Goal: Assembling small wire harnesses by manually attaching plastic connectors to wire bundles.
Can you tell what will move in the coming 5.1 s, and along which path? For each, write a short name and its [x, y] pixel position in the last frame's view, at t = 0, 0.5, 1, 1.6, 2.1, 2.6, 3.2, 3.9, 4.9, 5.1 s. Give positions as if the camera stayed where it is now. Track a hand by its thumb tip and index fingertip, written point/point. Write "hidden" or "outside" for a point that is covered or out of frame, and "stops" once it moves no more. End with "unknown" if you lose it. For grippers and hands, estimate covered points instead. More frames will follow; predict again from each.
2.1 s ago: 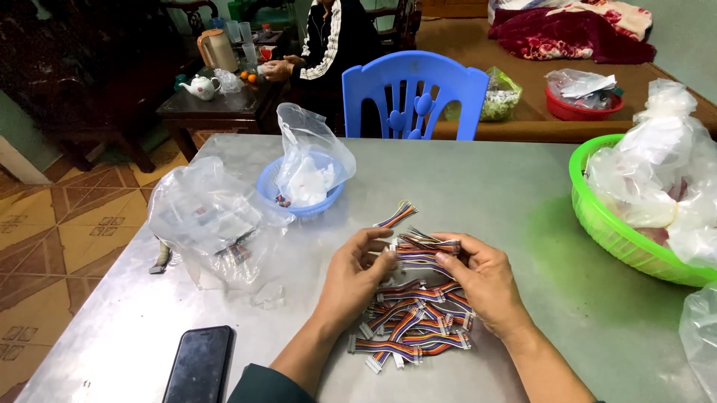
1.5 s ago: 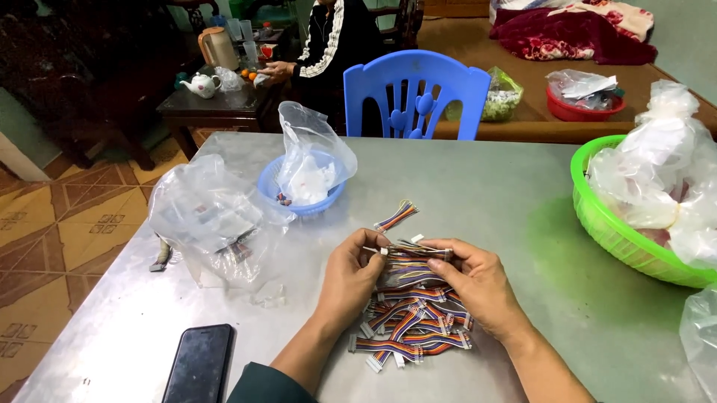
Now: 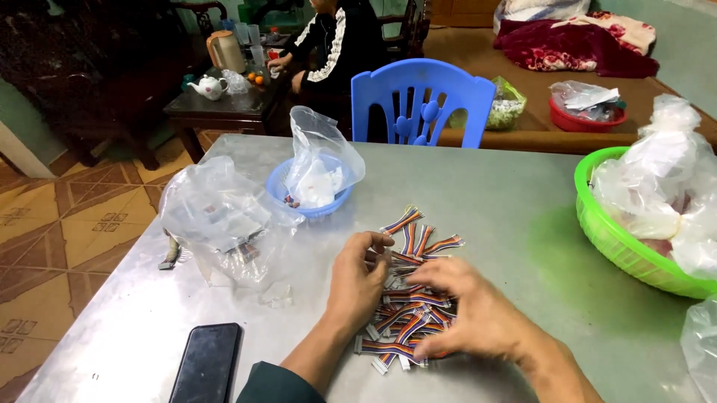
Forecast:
pile of multicolored ribbon wires: [412, 300] [424, 284] [438, 285] [428, 285] [436, 278] [433, 277] [434, 272] [434, 256] stops
left hand: [386, 255]/[392, 246] [411, 257]/[409, 259] [400, 253]/[408, 255] [384, 238]/[397, 244] [402, 269]/[407, 252] [403, 268]/[410, 247] [397, 256]/[399, 235] [369, 230]/[388, 235] [407, 282]/[413, 277] [399, 272]/[404, 268]
right hand: [415, 357]/[408, 282] [434, 274]/[423, 266] [451, 256]/[444, 248] [420, 334]/[417, 258] [443, 266]/[434, 250] [440, 280]/[428, 245] [450, 323]/[463, 293] [374, 339]/[373, 329] [452, 267]/[442, 266] [457, 261]/[444, 256]

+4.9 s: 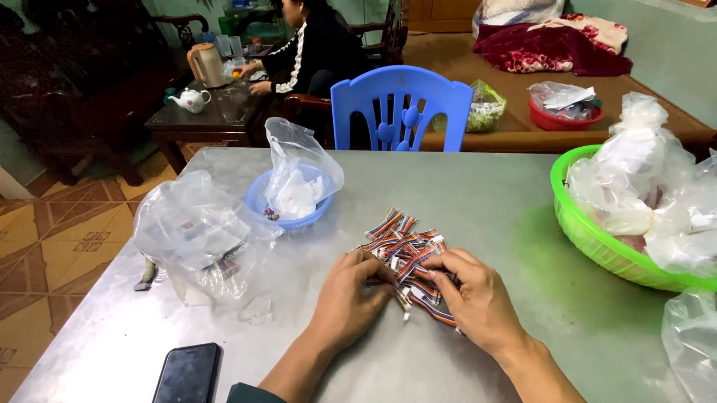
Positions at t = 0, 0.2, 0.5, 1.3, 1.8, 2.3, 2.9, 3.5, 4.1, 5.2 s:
short multicolored ribbon wire: hidden hidden hidden [396, 282] [429, 274] [422, 257] [425, 260] [411, 258] [411, 271] [421, 270]
left hand: [389, 291]/[395, 285] [380, 280]/[385, 276] [387, 278]/[393, 269] [380, 258]/[365, 251] [373, 251]/[365, 241] [412, 285]/[393, 277] [409, 286]/[409, 279] [408, 279]/[410, 290] [403, 273]/[401, 271] [415, 292]/[406, 299]
right hand: [433, 273]/[423, 272] [438, 266]/[425, 262] [430, 272]/[419, 264] [398, 287]/[390, 281] [414, 278]/[411, 276] [415, 268]/[414, 264] [409, 260]/[413, 268] [405, 276]/[405, 274] [402, 276]/[417, 293] [413, 267]/[427, 281]

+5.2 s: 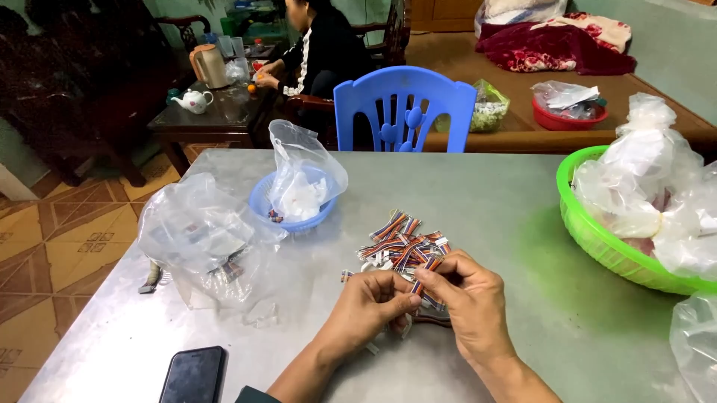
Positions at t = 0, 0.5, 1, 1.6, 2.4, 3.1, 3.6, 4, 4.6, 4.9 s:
short multicolored ribbon wire: [426, 274] [408, 256] [409, 259] [431, 267] [427, 258] [423, 260] [422, 269] [423, 272] [423, 273] [424, 280]
small white plastic connector: [407, 330] [407, 330] [407, 330] [407, 330] [395, 269] stops
left hand: [420, 297]/[412, 303] [409, 280]/[404, 283] [405, 276]/[404, 286] [408, 284]/[408, 292] [398, 273]/[403, 265] [399, 275]/[405, 270] [393, 271]/[400, 258] [396, 272]/[403, 261] [400, 274]/[404, 264] [398, 275]/[402, 268]
right hand: [418, 271]/[432, 285] [414, 272]/[410, 267] [414, 274]/[417, 281] [423, 263]/[419, 263] [419, 270]/[424, 277] [420, 277]/[419, 284] [415, 281]/[415, 283] [416, 283]/[416, 286] [416, 281]/[416, 281] [407, 288]/[409, 285]

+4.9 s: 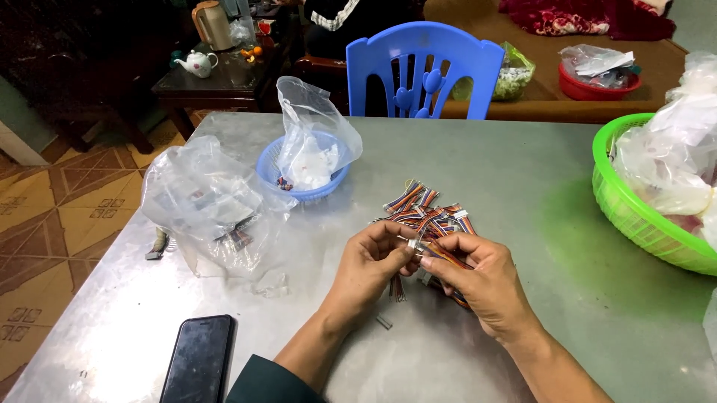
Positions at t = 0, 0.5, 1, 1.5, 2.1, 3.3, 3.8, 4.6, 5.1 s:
right hand: [423, 259]/[424, 257] [429, 253]/[430, 254] [430, 251]/[436, 252] [433, 256]/[445, 262] [428, 258]/[435, 259] [427, 254]/[432, 254] [436, 255]/[448, 261] [429, 256]/[435, 256] [428, 258]/[432, 257]

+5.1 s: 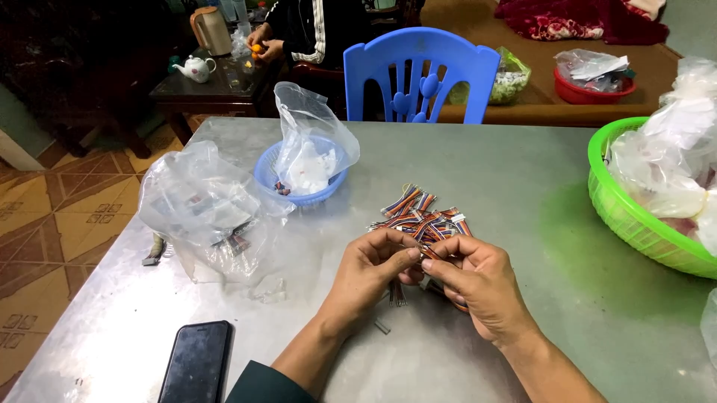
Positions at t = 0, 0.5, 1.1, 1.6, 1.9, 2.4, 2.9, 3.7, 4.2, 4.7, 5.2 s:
right hand: [425, 262]/[430, 261] [436, 258]/[442, 261] [433, 258]/[439, 260] [426, 262]/[430, 259] [428, 259]/[431, 258] [434, 257]/[439, 259] [436, 262]/[444, 264] [430, 260]/[439, 262] [426, 263]/[430, 261] [438, 260]/[447, 264] [435, 261]/[443, 265]

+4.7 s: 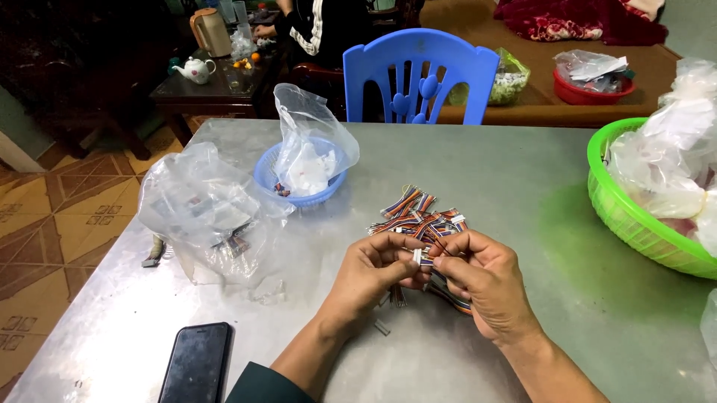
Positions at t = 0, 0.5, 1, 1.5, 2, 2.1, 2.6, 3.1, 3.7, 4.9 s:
right hand: [438, 261]/[447, 265] [434, 262]/[443, 267] [429, 259]/[440, 263] [432, 256]/[435, 259] [431, 257]/[432, 261] [429, 258]/[434, 261] [430, 259]/[434, 258] [437, 261]/[446, 265] [437, 259]/[440, 261] [435, 258]/[438, 260]

